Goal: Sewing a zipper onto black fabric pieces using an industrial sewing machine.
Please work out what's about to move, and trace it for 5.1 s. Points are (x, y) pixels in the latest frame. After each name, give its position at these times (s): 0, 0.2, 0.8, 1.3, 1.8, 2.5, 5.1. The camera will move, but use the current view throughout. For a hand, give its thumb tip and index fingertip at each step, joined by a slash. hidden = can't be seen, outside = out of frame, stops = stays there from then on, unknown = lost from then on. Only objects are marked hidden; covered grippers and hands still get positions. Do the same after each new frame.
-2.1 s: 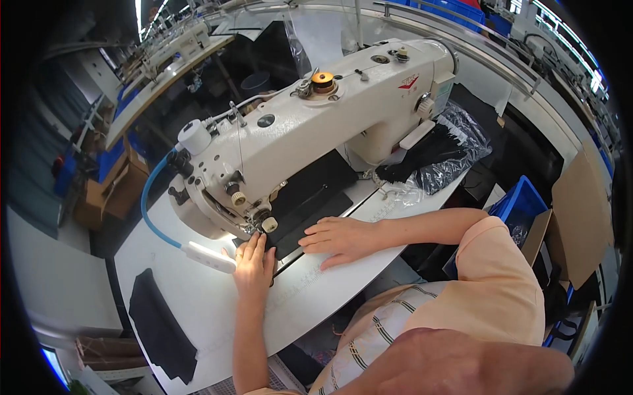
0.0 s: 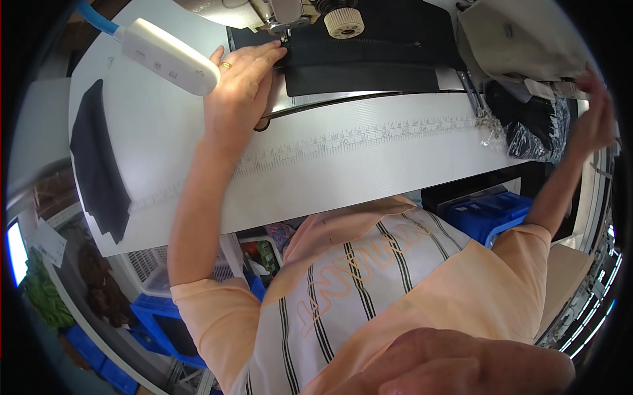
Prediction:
black fabric panel with zipper: (351, 51) (342, 55) (345, 71) (345, 67) (346, 50) (340, 46) (351, 43)
left hand: (271, 63)/(286, 48) (267, 80)/(278, 61) (284, 66)/(280, 82) (285, 58)/(265, 84) (285, 94)/(293, 79) (269, 70)/(283, 50) (270, 68)/(285, 51)
right hand: (553, 79)/(551, 55) (388, 103)/(380, 59) (335, 153)/(313, 117) (331, 159)/(304, 112) (334, 128)/(324, 101) outside unknown

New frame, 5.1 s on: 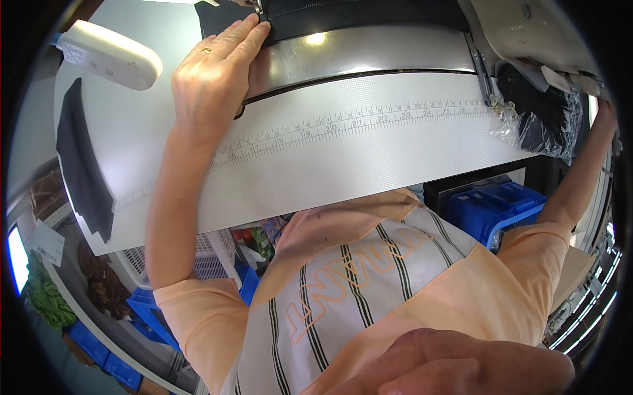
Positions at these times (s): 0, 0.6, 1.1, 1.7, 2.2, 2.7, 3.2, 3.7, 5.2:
black fabric panel with zipper: (341, 14) (346, 8) (324, 15) (316, 10) (318, 8) (316, 9) (311, 5) (334, 6) (335, 108)
left hand: (247, 46)/(263, 26) (259, 45)/(268, 25) (260, 54)/(267, 29) (258, 55)/(268, 31) (262, 53)/(269, 31) (251, 53)/(273, 28) (253, 45)/(264, 23) (243, 34)/(263, 17) (275, 69)/(270, 34)

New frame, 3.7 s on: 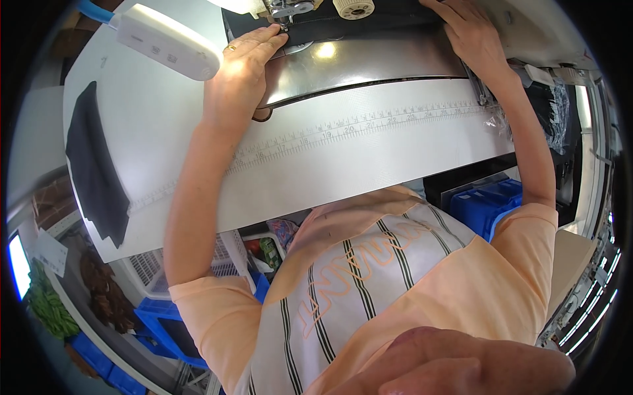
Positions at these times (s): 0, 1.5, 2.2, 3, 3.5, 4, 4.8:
black fabric panel with zipper: (341, 24) (347, 114) (350, 115) (364, 100) (361, 111) (353, 120) (356, 99)
left hand: (262, 48)/(280, 33) (292, 80)/(287, 49) (290, 79)/(280, 51) (342, 139)/(318, 136) (331, 164)/(331, 143) (320, 186)/(336, 152) (337, 194)/(321, 154)
right hand: (439, 32)/(434, 4) (327, 64)/(313, 21) (332, 50)/(311, 28) (394, 222)/(395, 196) (385, 185)/(387, 156) (350, 86)/(326, 76) (361, 158)/(333, 146)

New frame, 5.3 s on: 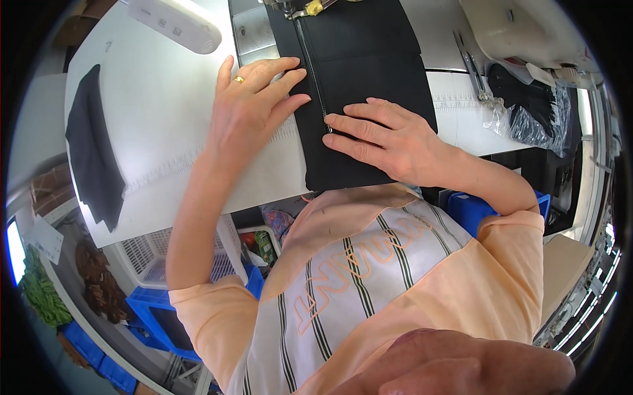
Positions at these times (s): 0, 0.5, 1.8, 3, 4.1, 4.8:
black fabric panel with zipper: (358, 84) (353, 71) (331, 44) (323, 48) (325, 36) (332, 27)
left hand: (302, 97)/(299, 73) (299, 85)/(296, 58) (293, 52)/(290, 35) (293, 57)/(296, 37) (291, 42)/(295, 28) (285, 41)/(294, 26)
right hand: (364, 150)/(334, 136) (362, 136)/(330, 123) (351, 22)/(335, 16) (331, 45)/(309, 33) (334, 32)/(313, 18) unknown

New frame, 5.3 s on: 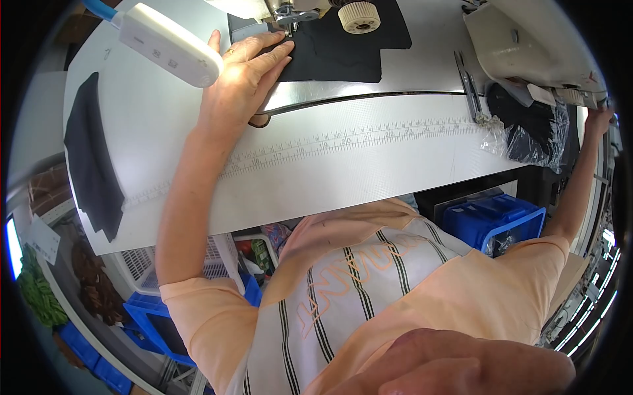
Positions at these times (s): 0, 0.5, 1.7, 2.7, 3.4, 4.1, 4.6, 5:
black fabric panel with zipper: (331, 46) (333, 49) (347, 85) (341, 92) (337, 93) (335, 94) (328, 90) (339, 90)
left hand: (281, 60)/(293, 44) (280, 61)/(286, 47) (303, 84)/(295, 57) (305, 89)/(301, 56) (297, 77)/(290, 50) (280, 71)/(270, 51) (264, 42)/(255, 43) (301, 73)/(292, 46)

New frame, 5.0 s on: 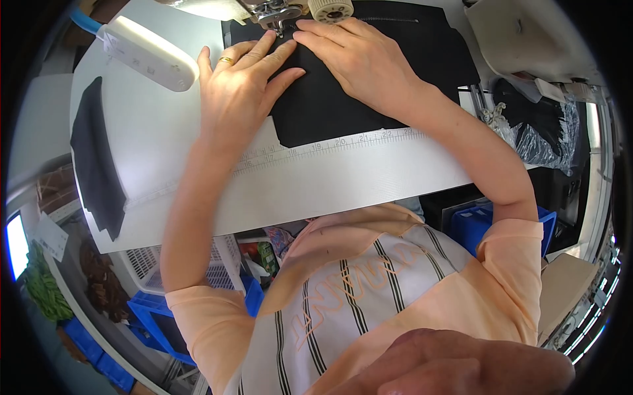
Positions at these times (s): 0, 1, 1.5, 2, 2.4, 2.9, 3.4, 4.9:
black fabric panel with zipper: (336, 89) (340, 175) (352, 213) (355, 210) (352, 204) (344, 210) (231, 337) hidden
metal thread snips: (478, 101) (478, 101) (478, 101) (441, 90) (322, 112) (458, 42) (447, 15) (467, 40)
left hand: (297, 73)/(287, 46) (310, 136)/(325, 102) (364, 220)/(383, 205) (363, 221)/(378, 209) (365, 218)/(380, 203) (386, 207)/(376, 195) (219, 360)/(216, 356) (84, 157)/(82, 142)
right hand: (326, 52)/(306, 37) (393, 177)/(387, 174) (458, 189)/(461, 177) (442, 89)/(449, 78) (342, 114)/(350, 95) (455, 38)/(455, 23) (454, 18)/(449, 4) (393, 148)/(392, 123)

